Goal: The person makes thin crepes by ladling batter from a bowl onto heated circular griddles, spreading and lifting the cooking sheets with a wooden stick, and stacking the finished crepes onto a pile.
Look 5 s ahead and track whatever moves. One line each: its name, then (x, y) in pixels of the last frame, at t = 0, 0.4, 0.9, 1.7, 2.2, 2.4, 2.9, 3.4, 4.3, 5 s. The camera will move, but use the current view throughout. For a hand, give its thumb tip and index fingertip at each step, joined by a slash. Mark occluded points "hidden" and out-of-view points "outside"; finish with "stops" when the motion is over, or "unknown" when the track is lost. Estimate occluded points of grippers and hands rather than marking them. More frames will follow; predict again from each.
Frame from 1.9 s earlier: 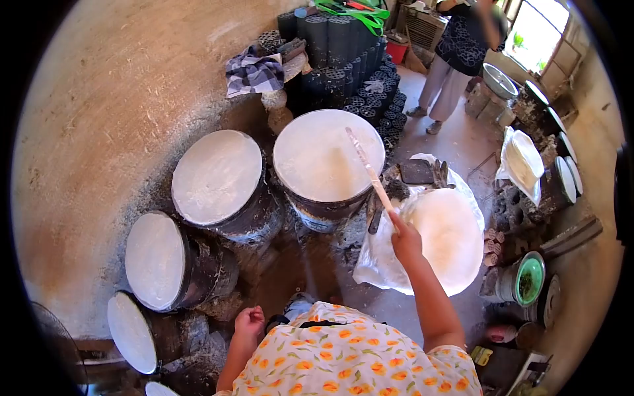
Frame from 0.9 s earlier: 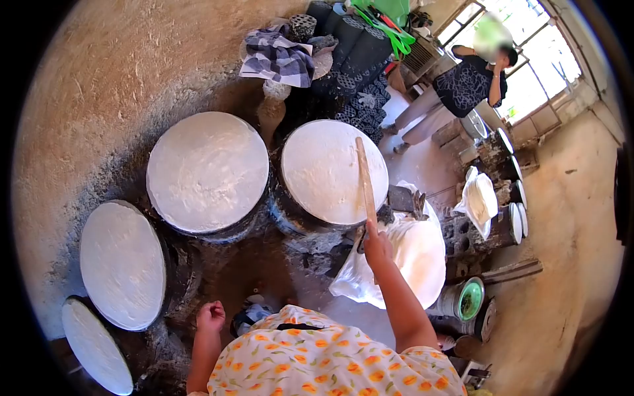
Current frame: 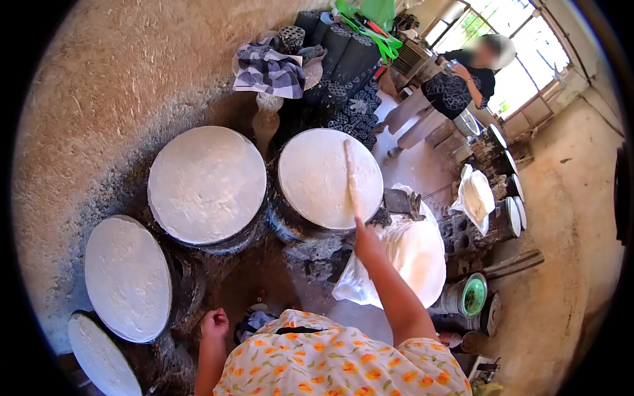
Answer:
long flat wooden stick: (354, 185) (368, 198) (366, 266) (384, 273) (388, 274) (367, 275) (351, 268) (374, 271) (432, 284) (439, 314)
thin round white crepe: (330, 178) (330, 178) (330, 178) (330, 178) (330, 178) (330, 178) (330, 178) (337, 174) (463, 214) (434, 265)
left hand: (215, 310)/(216, 309) (224, 309)/(224, 307) (249, 318)/(247, 317) (222, 318)/(225, 317) (241, 321)/(241, 321) (246, 316)/(246, 316) (291, 242)/(288, 229) (326, 216)/(330, 207) (458, 208)/(458, 209) (404, 254)/(402, 255)
right hand: (361, 239)/(358, 216) (375, 254)/(372, 234) (393, 317)/(387, 304) (403, 318)/(398, 309) (403, 320)/(400, 311) (391, 321)/(385, 309) (370, 312)/(371, 308) (382, 328)/(378, 314) (408, 329)/(418, 316) (411, 349)/(424, 339)

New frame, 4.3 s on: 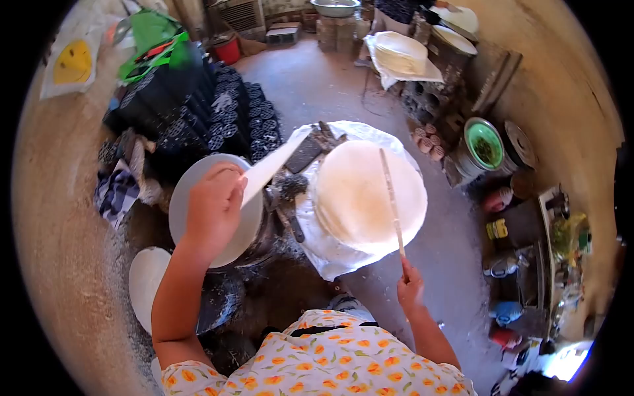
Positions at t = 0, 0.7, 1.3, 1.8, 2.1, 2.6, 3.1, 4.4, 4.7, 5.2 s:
long flat wooden stick: (394, 210) (440, 225) (233, 262) outside outside outside outside outside outside outside
thin round white crepe: (269, 166) (371, 193) (366, 196) stops
left hand: (239, 182)/(241, 182) (334, 206)/(335, 209) (290, 372)/(293, 370) outside outside outside outside outside outside outside
right hand: (403, 278)/(403, 259) (433, 287)/(438, 268) (303, 268)/(281, 267) (292, 394)/outside outside outside outside outside outside outside

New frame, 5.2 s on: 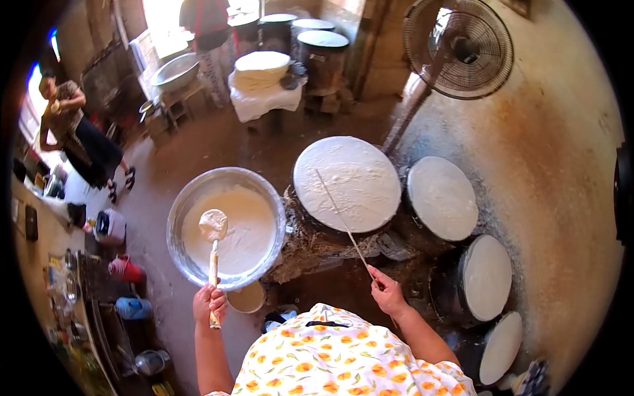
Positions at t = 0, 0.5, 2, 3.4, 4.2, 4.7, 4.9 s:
long flat wooden stick: (352, 238) (368, 235) (497, 360) outside outside outside outside
metal ladle with wooden handle: (214, 263) (228, 255) (515, 338) hidden outside outside outside
left hand: (210, 286)/(216, 281) (222, 277)/(229, 274) (501, 356)/(502, 358) unknown
right hand: (371, 289)/(368, 269) (388, 288)/(381, 272) outside/(467, 392) outside outside outside outside

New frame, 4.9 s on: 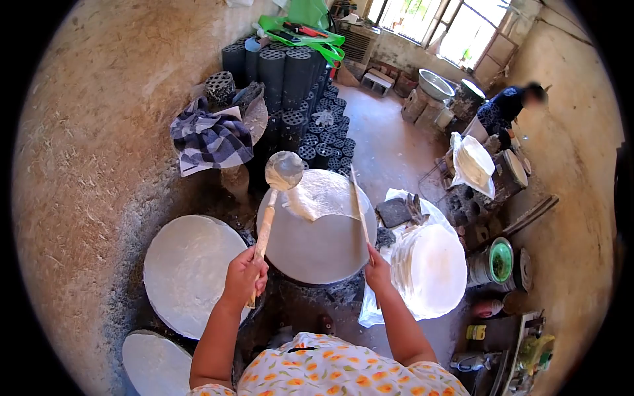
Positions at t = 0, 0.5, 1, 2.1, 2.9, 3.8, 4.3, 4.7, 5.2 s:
long flat wooden stick: (363, 218) (346, 235) (340, 235) (322, 250) (338, 258) (300, 288) (364, 269) (363, 271) (374, 249)
metal ladle with wooden handle: (267, 220) (249, 219) (246, 234) (248, 278) (275, 303) (233, 331) (248, 322) (263, 308) (281, 298)
left hand: (260, 258)/(265, 261) (245, 259)/(253, 251) (247, 275)/(252, 265) (260, 319)/(262, 308) (280, 346)/(284, 333) (238, 368)/(243, 354) (249, 359)/(255, 350) (263, 350)/(267, 338) (282, 342)/(286, 332)
right hand: (368, 263)/(367, 242) (360, 268)/(352, 250) (366, 263)/(354, 248) (376, 260)/(358, 254) (379, 268)/(367, 259) (332, 333)/(323, 321) (369, 323)/(368, 306) (385, 319)/(378, 305) (393, 295)/(388, 283)

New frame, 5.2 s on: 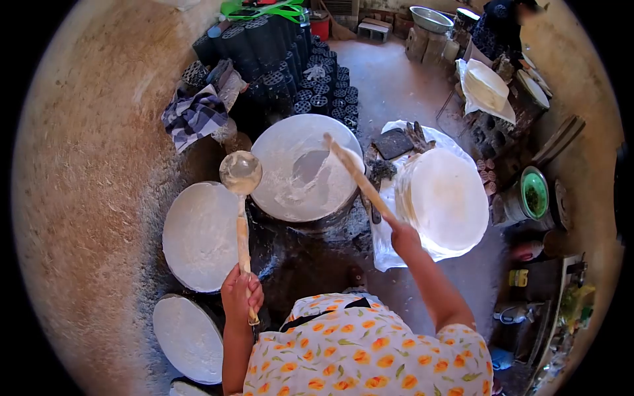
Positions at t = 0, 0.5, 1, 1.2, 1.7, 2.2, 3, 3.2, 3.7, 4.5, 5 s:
long flat wooden stick: (363, 181) (352, 160) (318, 186) (357, 178) (346, 153) (336, 190) (309, 221) (316, 232) (311, 195) (307, 221) (249, 240)
metal ladle with wooden handle: (243, 230) (244, 235) (256, 228) (250, 231) (253, 233) (260, 228) (227, 263) (229, 267) (217, 279) (187, 284) outside
left hand: (246, 274)/(252, 264) (250, 277)/(255, 264) (256, 270)/(262, 257) (251, 272)/(257, 261) (252, 264)/(256, 267) (262, 253)/(265, 255) (220, 303)/(230, 288) (223, 303)/(232, 291) (213, 316)/(221, 305) (188, 316)/(194, 304) outside
right hand: (395, 231)/(384, 216) (375, 207)/(368, 184) (358, 228)/(345, 208) (373, 219)/(364, 198) (370, 194)/(362, 174) (376, 240)/(365, 220) (363, 265)/(345, 249) (364, 271)/(346, 253) (349, 224)/(334, 208) (360, 263)/(345, 245) (285, 246)/(260, 240)

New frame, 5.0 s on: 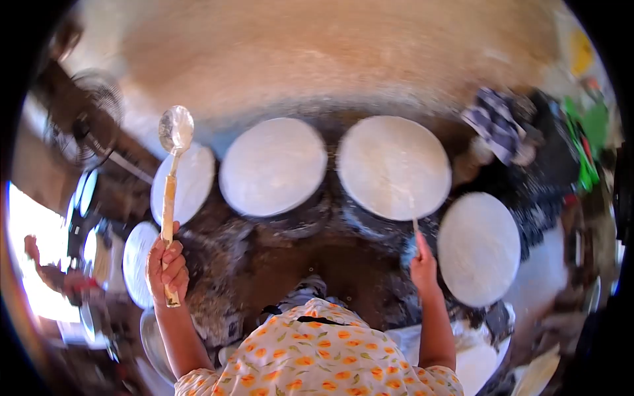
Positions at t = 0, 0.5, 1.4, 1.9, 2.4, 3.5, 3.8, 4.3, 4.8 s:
long flat wooden stick: (416, 223) (334, 211) (155, 266) (173, 284) (189, 273) (178, 295) (185, 287) (196, 275) (239, 266)
metal ladle with wooden handle: (168, 201) (122, 338) (167, 345) (167, 345) (167, 345) (167, 345) (167, 345) (167, 345) hidden
thin round white crepe: (140, 263) (140, 263) (140, 263) (140, 263) (140, 263) (140, 263) (139, 265) (114, 240) (125, 238)
left hand: (158, 242)/(176, 225) (131, 344)/(132, 340) (196, 343)/(202, 340) (206, 340)/(210, 338) (203, 330)/(207, 329) (156, 308)/(145, 301) (145, 297)/(145, 298) (91, 260)/(91, 260) (96, 259)/(96, 259)
right hand: (418, 259)/(419, 235) (354, 269)/(347, 243) (191, 279)/(174, 271) (208, 290)/(190, 290) (230, 286)/(212, 285) (210, 290)/(195, 296) (223, 291)/(206, 293) (239, 307)/(219, 298) (279, 326)/(263, 309)

